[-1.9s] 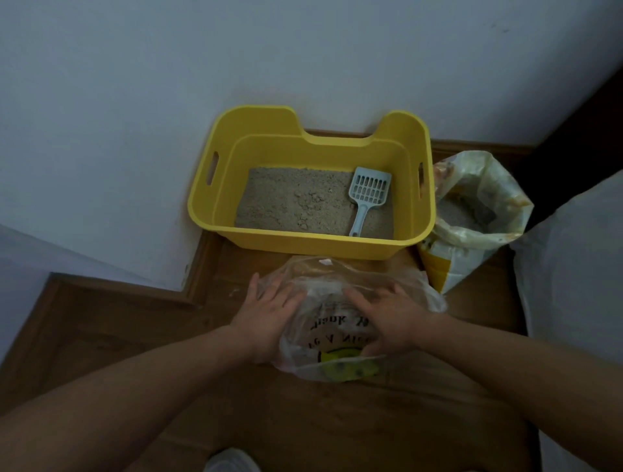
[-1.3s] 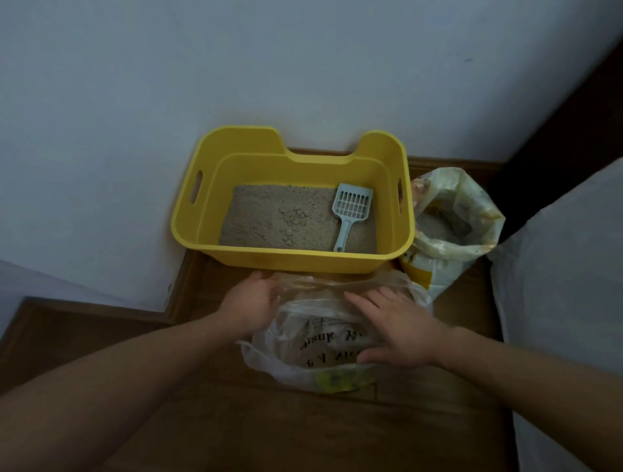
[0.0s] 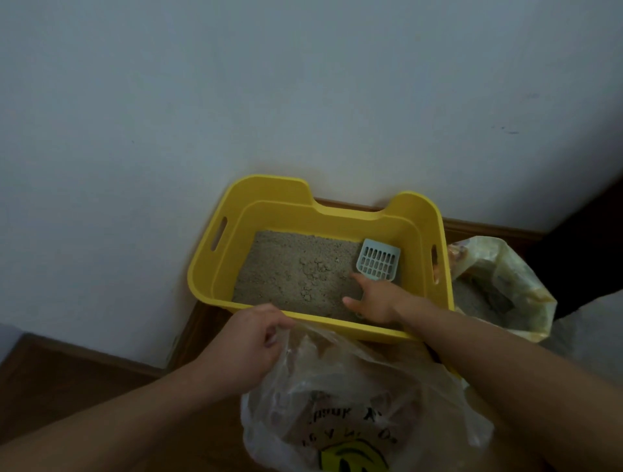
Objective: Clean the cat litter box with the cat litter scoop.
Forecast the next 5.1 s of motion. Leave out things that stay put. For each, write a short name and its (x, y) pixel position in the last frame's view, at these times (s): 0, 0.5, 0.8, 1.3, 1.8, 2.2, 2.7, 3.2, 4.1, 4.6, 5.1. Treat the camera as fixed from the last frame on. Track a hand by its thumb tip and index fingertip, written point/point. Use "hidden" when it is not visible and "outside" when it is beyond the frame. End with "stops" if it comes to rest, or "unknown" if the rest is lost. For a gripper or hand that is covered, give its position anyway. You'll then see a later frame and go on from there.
translucent plastic bag with smiley face: (355, 404) (354, 400) (357, 401) (351, 404) (343, 402) (334, 398) (320, 382) (313, 383) (320, 401) (321, 406) (318, 421)
light blue litter scoop: (377, 267) (372, 267) (353, 265) (364, 279) (384, 295) (349, 296) (292, 283) (279, 284) (317, 275) (336, 295) (334, 404)
left hand: (282, 336)/(303, 325) (282, 329)/(298, 316) (281, 325)/(296, 310) (279, 322)/(291, 307) (276, 317)/(283, 306) (269, 312)/(271, 305) (258, 307)/(258, 301) (257, 307)/(258, 301) (248, 312)/(252, 309) (248, 316)/(255, 314) (247, 319)/(259, 320)
right hand: (344, 297)/(352, 269) (346, 294)/(353, 294) (360, 284)/(360, 284) (400, 280)/(401, 283) (404, 282)/(408, 284) (374, 296)/(375, 295) (320, 282)/(315, 283) (302, 286)/(302, 287) (363, 283)/(355, 283) (393, 307)/(386, 302) (394, 399)/(388, 401)

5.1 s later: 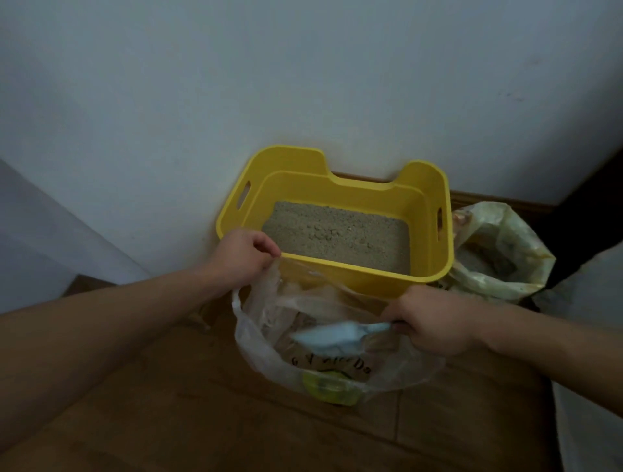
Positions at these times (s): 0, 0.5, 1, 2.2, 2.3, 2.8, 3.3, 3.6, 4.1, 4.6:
translucent plastic bag with smiley face: (326, 346) (327, 349) (331, 343) (319, 319) (316, 316) (307, 306) (295, 295) (294, 292) (303, 305) (315, 323)
light blue litter scoop: (341, 336) (339, 326) (338, 290) (391, 233) (387, 231) (347, 230) (306, 223) (295, 225) (307, 224) (335, 224)
left hand: (267, 260)/(278, 258) (266, 261)/(276, 262) (268, 260)/(276, 262) (281, 244)/(285, 235) (282, 244)/(284, 236) (282, 244)/(283, 236) (282, 244)/(284, 236) (282, 243)/(285, 236) (282, 244)/(284, 238) (273, 247)/(275, 241)
right hand: (394, 327)/(388, 331) (391, 321)/(386, 330) (394, 295)/(372, 278) (410, 222)/(408, 224) (407, 222)/(408, 224) (371, 232)/(370, 231) (330, 224)/(325, 224) (319, 227)/(313, 227) (347, 227)/(334, 227) (380, 233)/(364, 229)

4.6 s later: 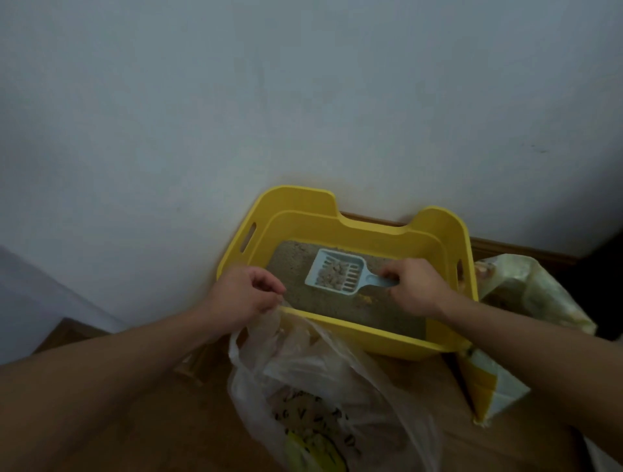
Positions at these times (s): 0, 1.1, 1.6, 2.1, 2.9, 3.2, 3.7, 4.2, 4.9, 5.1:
translucent plastic bag with smiley face: (323, 397) (317, 417) (318, 429) (323, 426) (326, 396) (317, 378) (305, 363) (301, 355) (303, 357) (306, 359)
light blue litter scoop: (346, 273) (350, 418) (337, 403) (333, 391) (388, 277) (381, 267) (327, 257) (306, 252) (301, 249) (297, 250)
left hand: (278, 301)/(280, 295) (271, 306)/(274, 305) (268, 310)/(271, 308) (266, 309)/(269, 304) (280, 299)/(283, 289) (284, 293)/(287, 281) stops
right hand: (395, 287)/(377, 280) (419, 407)/(393, 403) (401, 399)/(397, 418) (394, 387)/(381, 400) (426, 283)/(417, 280) (406, 270)/(407, 270) (352, 261)/(349, 260) (333, 257)/(324, 255) stops

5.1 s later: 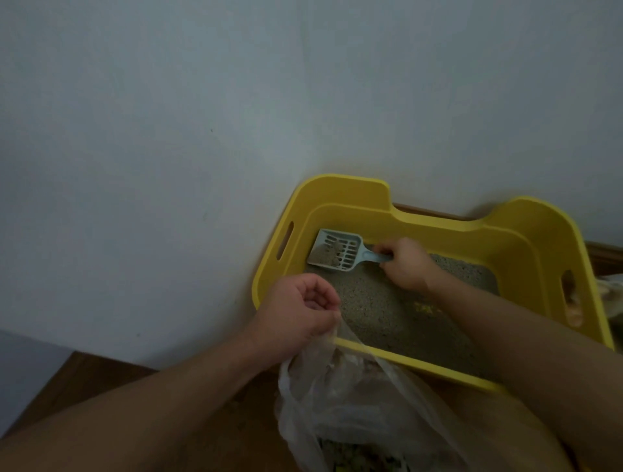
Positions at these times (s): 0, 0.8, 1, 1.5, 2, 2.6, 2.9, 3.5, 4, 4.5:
translucent plastic bag with smiley face: (368, 414) outside outside outside outside outside outside outside (378, 438) outside
light blue litter scoop: (344, 252) (427, 294) (465, 379) outside outside outside (444, 423) (382, 274) (343, 276) (349, 314)
left hand: (336, 320)/(337, 305) (329, 335)/(332, 329) (327, 337)/(329, 334) (324, 352)/(328, 340) (322, 351)/(331, 334) (318, 351)/(327, 334) (317, 351)/(326, 336) (329, 352)/(333, 340) (326, 341)/(329, 331) (323, 343)/(326, 338)
right hand: (392, 262)/(372, 255) (495, 306)/(470, 282) (539, 370)/(517, 353) outside (510, 468)/(475, 460) (505, 443)/(475, 451) (521, 398)/(507, 414) (417, 301)/(410, 306) (352, 302)/(358, 274) (377, 330)/(370, 290)

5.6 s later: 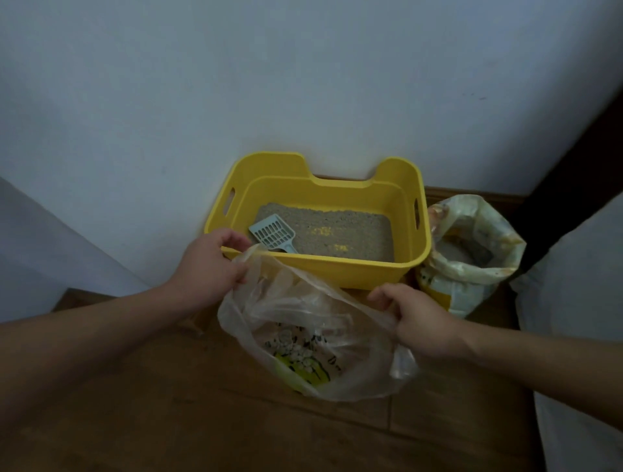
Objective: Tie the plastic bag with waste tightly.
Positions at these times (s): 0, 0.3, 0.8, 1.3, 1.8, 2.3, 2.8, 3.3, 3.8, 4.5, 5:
translucent plastic bag with smiley face: (311, 331) (307, 315) (316, 279) (320, 248) (324, 242) (329, 266) (325, 256) (333, 253) (341, 255) (337, 254) (333, 256)
left hand: (243, 266)/(251, 248) (271, 245)/(274, 227) (358, 192)/(334, 170) (350, 123)/(341, 130) (338, 131)/(341, 110) (352, 177)/(350, 146) (346, 169)/(340, 135) (351, 160)/(326, 163) (330, 182)/(323, 172) (343, 199)/(321, 177) (346, 180)/(316, 172)
right hand: (372, 323)/(365, 302) (364, 279)/(348, 246) (331, 179)/(339, 151) (350, 112)/(359, 163) (349, 144)/(358, 177) (330, 217)/(344, 215) (315, 183)/(348, 213) (336, 160)/(335, 174) (346, 169)/(368, 166) (356, 194)/(350, 172) (346, 181)/(354, 173)

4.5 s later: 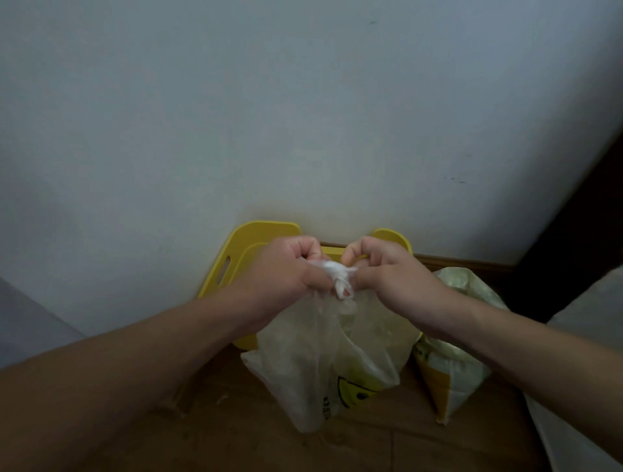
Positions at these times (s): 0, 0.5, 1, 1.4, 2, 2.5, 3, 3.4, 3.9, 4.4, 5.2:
translucent plastic bag with smiley face: (329, 350) (325, 352) (321, 342) (321, 318) (324, 222) (302, 244) (299, 270) (297, 279) (301, 266) (303, 287) (315, 293)
left hand: (335, 294)/(313, 273) (337, 271)/(308, 268) (334, 251)/(303, 255) (325, 232)/(329, 223) (305, 125)/(298, 158) (249, 201)/(243, 224) (233, 238)/(229, 258) (229, 241)/(226, 261) (237, 230)/(231, 254) (284, 207)/(287, 226) (331, 240)/(337, 217)
right hand: (347, 284)/(341, 265) (337, 271)/(345, 267) (322, 276)/(336, 261) (342, 222)/(350, 232) (368, 137)/(372, 162) (391, 194)/(396, 211) (396, 237)/(396, 246) (403, 239)/(402, 246) (407, 239)/(403, 249) (362, 222)/(374, 231) (342, 230)/(330, 219)

